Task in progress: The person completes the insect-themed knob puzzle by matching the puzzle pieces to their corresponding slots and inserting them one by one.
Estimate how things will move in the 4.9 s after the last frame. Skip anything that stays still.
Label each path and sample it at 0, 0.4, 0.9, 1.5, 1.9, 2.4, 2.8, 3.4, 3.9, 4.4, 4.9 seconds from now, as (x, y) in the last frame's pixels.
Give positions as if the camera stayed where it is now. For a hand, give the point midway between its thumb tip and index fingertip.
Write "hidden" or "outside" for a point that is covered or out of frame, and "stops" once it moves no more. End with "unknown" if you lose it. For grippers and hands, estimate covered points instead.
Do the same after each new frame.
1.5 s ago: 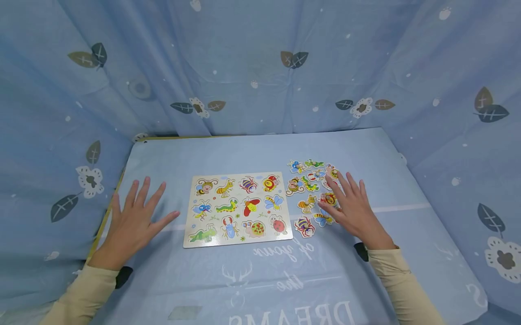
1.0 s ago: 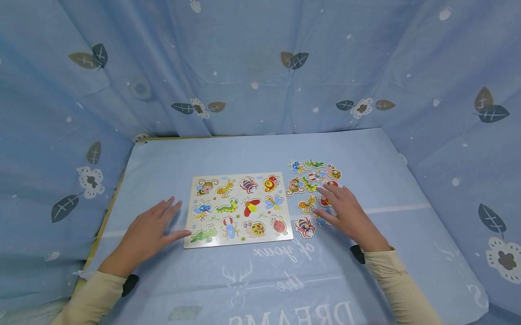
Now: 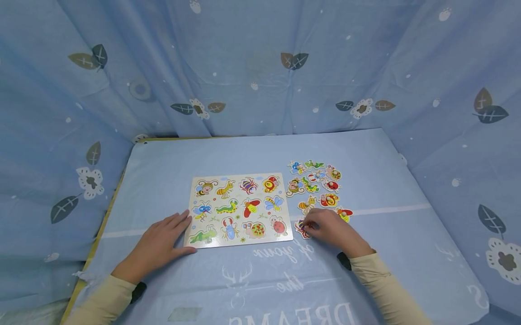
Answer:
striped spider puzzle piece: (304, 227) (304, 227) (303, 227) (300, 224) (295, 221) (287, 217) (281, 214) (277, 212) (273, 209) (268, 205) (261, 201)
right hand: (301, 230) (302, 230) (302, 230) (299, 227) (294, 224) (284, 218) (279, 215) (276, 213) (273, 211) (266, 206) (259, 202)

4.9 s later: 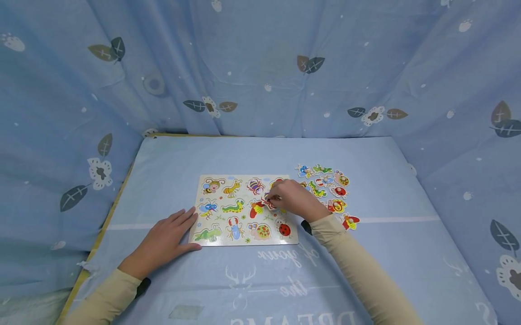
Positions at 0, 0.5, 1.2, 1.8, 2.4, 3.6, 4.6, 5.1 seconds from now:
striped spider puzzle piece: (269, 202) (263, 197) (259, 193) (254, 190) stops
right hand: (266, 203) (260, 200) (257, 195) (252, 191) (251, 188) (250, 187) (267, 182) (285, 179)

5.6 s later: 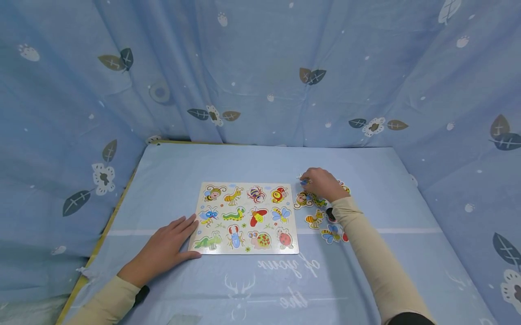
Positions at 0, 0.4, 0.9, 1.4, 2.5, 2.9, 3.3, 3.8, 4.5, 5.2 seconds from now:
blue mosquito puzzle piece: (305, 181) (306, 180) (306, 180) (305, 179) (305, 181) (302, 182) (299, 182) (294, 182) (287, 183) (272, 187)
right hand: (299, 185) (302, 184) (302, 183) (301, 182) (302, 181) (300, 182) (296, 183) (291, 182) (283, 182) (267, 185)

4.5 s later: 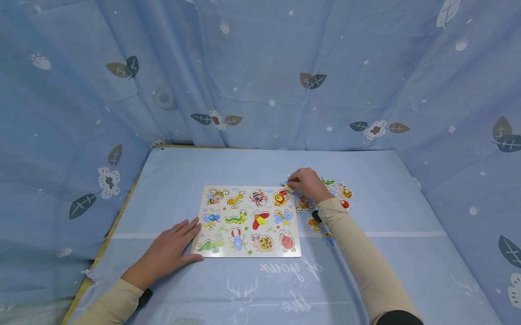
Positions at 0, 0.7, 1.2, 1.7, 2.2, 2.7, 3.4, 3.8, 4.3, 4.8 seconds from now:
blue mosquito puzzle piece: (288, 186) (273, 190) (264, 192) (257, 194) (250, 198) (239, 203) (227, 210) (220, 216) (213, 219) (210, 220)
right hand: (285, 184) (269, 188) (260, 192) (254, 194) (245, 199) (235, 205) (223, 213) (217, 216) (210, 219) (206, 221)

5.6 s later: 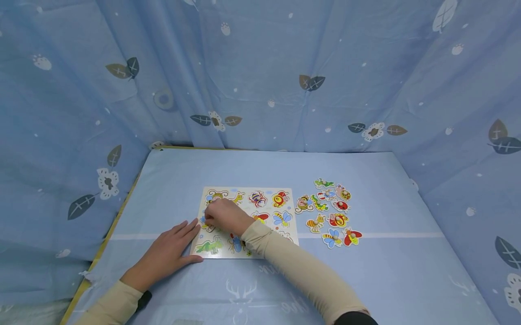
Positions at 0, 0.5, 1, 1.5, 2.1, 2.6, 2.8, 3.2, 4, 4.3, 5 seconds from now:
right hand: (203, 223) (204, 223) (203, 223) (207, 223) (226, 217) (253, 217) (267, 215) (290, 215) (310, 226) (310, 225) (302, 221)

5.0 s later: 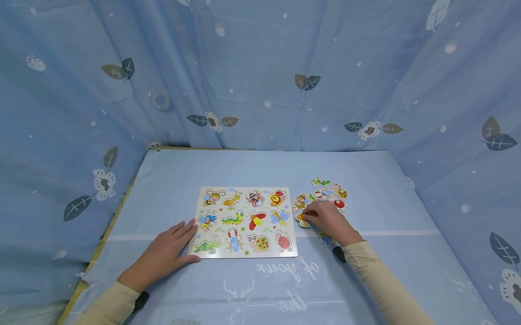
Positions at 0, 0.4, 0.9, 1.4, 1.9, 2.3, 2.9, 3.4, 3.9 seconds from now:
yellow ant puzzle piece: (304, 218) (295, 215) (284, 211) (272, 207) (258, 205) (249, 203) (242, 202) (236, 202) (232, 202)
right hand: (300, 219) (290, 215) (279, 211) (267, 207) (252, 207) (244, 205) (236, 204) (230, 205) (227, 204)

